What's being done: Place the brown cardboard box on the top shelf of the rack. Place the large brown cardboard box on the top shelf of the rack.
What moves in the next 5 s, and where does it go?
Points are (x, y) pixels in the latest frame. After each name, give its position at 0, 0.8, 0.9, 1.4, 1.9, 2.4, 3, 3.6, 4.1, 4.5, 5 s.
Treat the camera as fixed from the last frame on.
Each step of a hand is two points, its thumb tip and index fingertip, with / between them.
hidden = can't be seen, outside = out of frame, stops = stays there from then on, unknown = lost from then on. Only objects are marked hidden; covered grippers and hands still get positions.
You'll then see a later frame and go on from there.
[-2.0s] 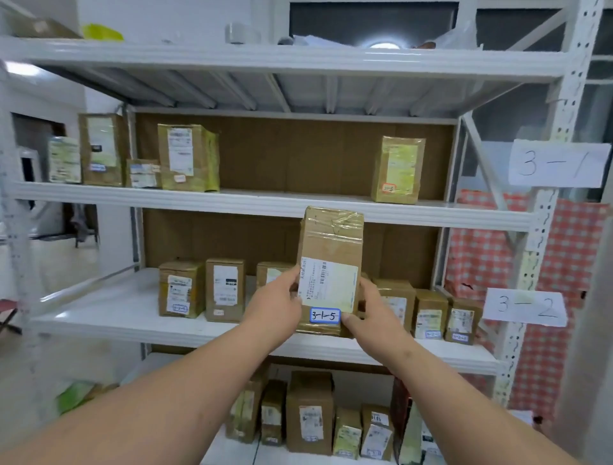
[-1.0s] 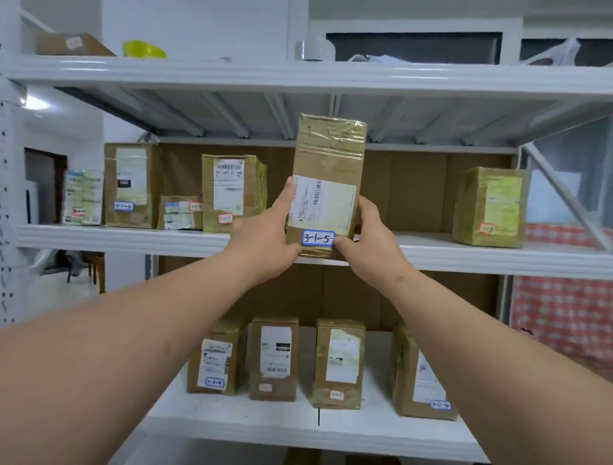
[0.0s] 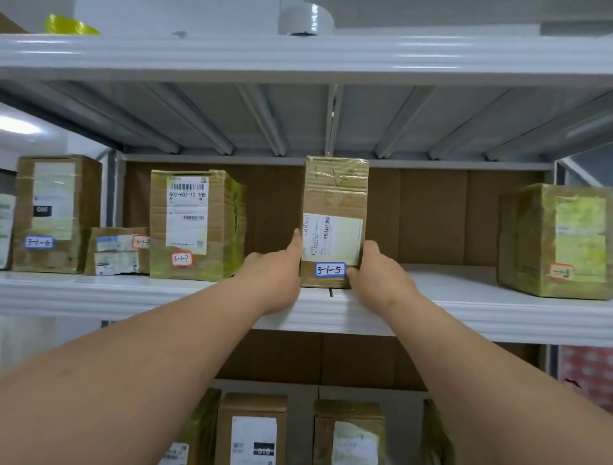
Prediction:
left hand: (298, 271)/(300, 222) (313, 277)/(301, 237) (317, 282)/(305, 242) (379, 369)/(358, 308) outside unknown
right hand: (352, 268)/(360, 261) (343, 277)/(352, 239) (346, 284)/(353, 245) (396, 394)/(395, 335) outside unknown

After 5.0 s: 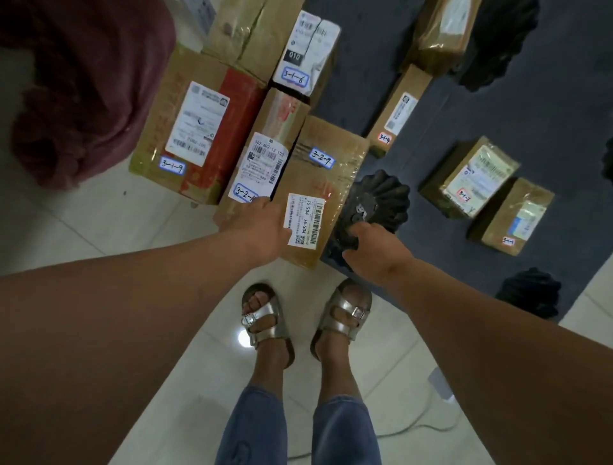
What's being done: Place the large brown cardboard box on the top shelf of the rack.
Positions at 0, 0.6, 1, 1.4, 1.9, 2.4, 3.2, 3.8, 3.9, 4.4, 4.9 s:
large brown cardboard box labeled 3-2-9: (316, 190) (318, 192) (322, 211) (328, 209) (305, 189) hidden hidden hidden hidden hidden hidden
left hand: (288, 226)/(280, 210) (294, 222)/(290, 205) (300, 215)/(297, 210) (307, 208)/(294, 203) (242, 181)/(262, 167) unknown
right hand: (347, 251)/(349, 237) (328, 233)/(339, 210) (330, 233)/(341, 222) (340, 239)/(359, 219) (343, 218)/(367, 173) unknown

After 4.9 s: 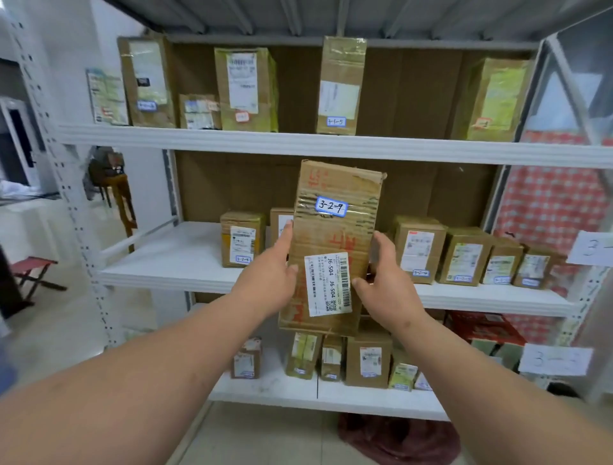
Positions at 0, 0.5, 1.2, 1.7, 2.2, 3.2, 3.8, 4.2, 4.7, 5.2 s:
large brown cardboard box labeled 3-2-9: (330, 248) (325, 226) (244, 221) (202, 201) (171, 167) (176, 76) (173, 49) (175, 60) (184, 61) (197, 63)
yellow-taped cardboard box labeled 3-1-7: (246, 90) (246, 90) (246, 90) (246, 90) (246, 90) (246, 90) (246, 90) (246, 90) (246, 90) (258, 95)
left hand: (296, 260)/(290, 213) (293, 238)/(282, 192) (214, 230)/(212, 197) (172, 212)/(181, 182) (150, 187)/(131, 143) (158, 95)/(155, 86) (156, 72)/(154, 66) (175, 92)/(138, 37) (205, 121)/(158, 59) (214, 122)/(172, 62)
right hand: (354, 277)/(373, 228) (349, 251)/(367, 202) (264, 242)/(285, 196) (219, 223)/(244, 178) (187, 196)/(215, 154) (192, 115)/(209, 81) (193, 91)/(209, 51) (195, 97)/(207, 56) (216, 94)/(225, 74) (258, 106)/(280, 97)

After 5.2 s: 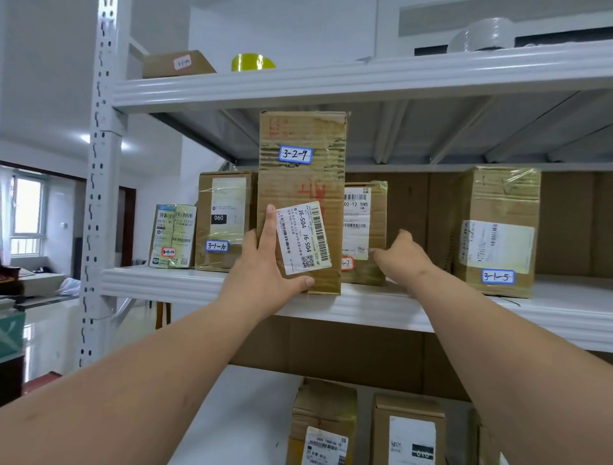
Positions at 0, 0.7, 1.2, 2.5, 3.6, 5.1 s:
large brown cardboard box labeled 3-2-9: (302, 202) (311, 204) (344, 203) (343, 203) (220, 187) (242, 198)
yellow-taped cardboard box labeled 3-1-7: (364, 232) (365, 231) (402, 232) (425, 234) stops
small cardboard box labeled 3-1-8: (274, 256) (274, 256) (274, 256) (274, 256) (274, 256) (303, 255)
left hand: (314, 278)/(269, 202) (321, 276)/(277, 203) (350, 276)/(309, 204) (332, 263)/(295, 221) (203, 244)/(188, 223) (229, 250)/(190, 197)
right hand: (371, 250)/(398, 236) (369, 248)/(381, 253) (421, 255)/(428, 254) (371, 240)/(371, 244) (249, 242)/(259, 223) (311, 241)/(310, 237)

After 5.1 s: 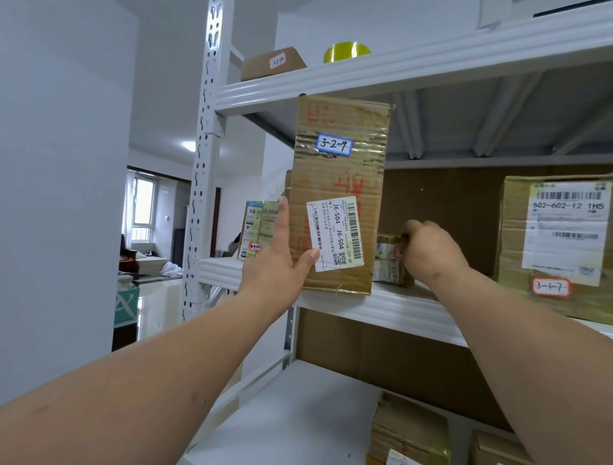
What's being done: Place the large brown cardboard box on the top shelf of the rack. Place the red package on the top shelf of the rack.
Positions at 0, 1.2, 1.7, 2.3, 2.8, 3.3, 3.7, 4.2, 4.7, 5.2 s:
large brown cardboard box labeled 3-2-9: (337, 195) (371, 200) (371, 204) (377, 206) (375, 204) (375, 204) (375, 204) (375, 204) hidden hidden
small cardboard box labeled 3-1-8: (393, 259) (465, 265) (465, 265) (465, 265) (465, 265) (465, 265) (465, 265) (465, 265) hidden hidden
left hand: (318, 249)/(284, 193) (355, 251)/(322, 202) (342, 262)/(344, 228) (355, 267)/(351, 244) (357, 271)/(350, 252) (359, 280)/(353, 254) (388, 323)/(382, 283) outside/(526, 406) unknown
right hand: (404, 244)/(402, 240) (396, 261)/(409, 224) (393, 270)/(398, 240) (393, 269)/(405, 257) (390, 268)/(403, 252) (392, 275)/(399, 260) (407, 338)/(416, 315) outside unknown

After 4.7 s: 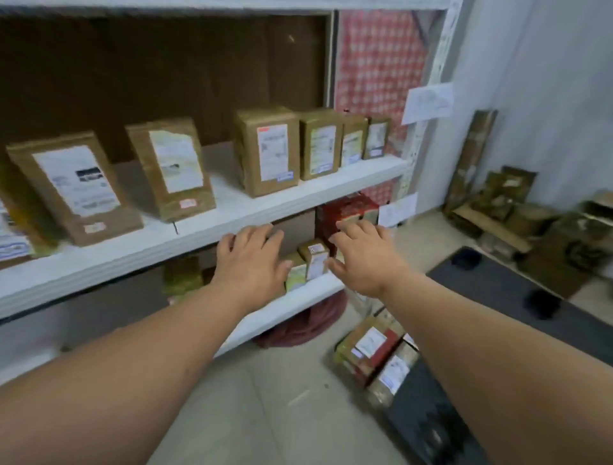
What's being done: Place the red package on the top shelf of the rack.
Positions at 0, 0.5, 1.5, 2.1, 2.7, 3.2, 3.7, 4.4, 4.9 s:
red and brown package labeled 3-1-9: (368, 345) (368, 345) (368, 345) (368, 345) (372, 350) (368, 351) (372, 333) (350, 323) (315, 314)
left hand: (290, 254)/(281, 226) (379, 289)/(375, 272) (376, 338)/(374, 329) (359, 356)/(355, 344) (354, 351)/(345, 346) (357, 344)/(350, 346) (359, 336)/(360, 336) (341, 328)/(339, 330) (305, 338)/(301, 327)
right hand: (325, 256)/(331, 237) (429, 311)/(434, 300) (426, 375)/(424, 370) (391, 381)/(390, 380) (376, 367)/(378, 363) (381, 360)/(383, 359) (391, 338)/(392, 332) (373, 338)/(372, 319) (344, 336)/(340, 309)

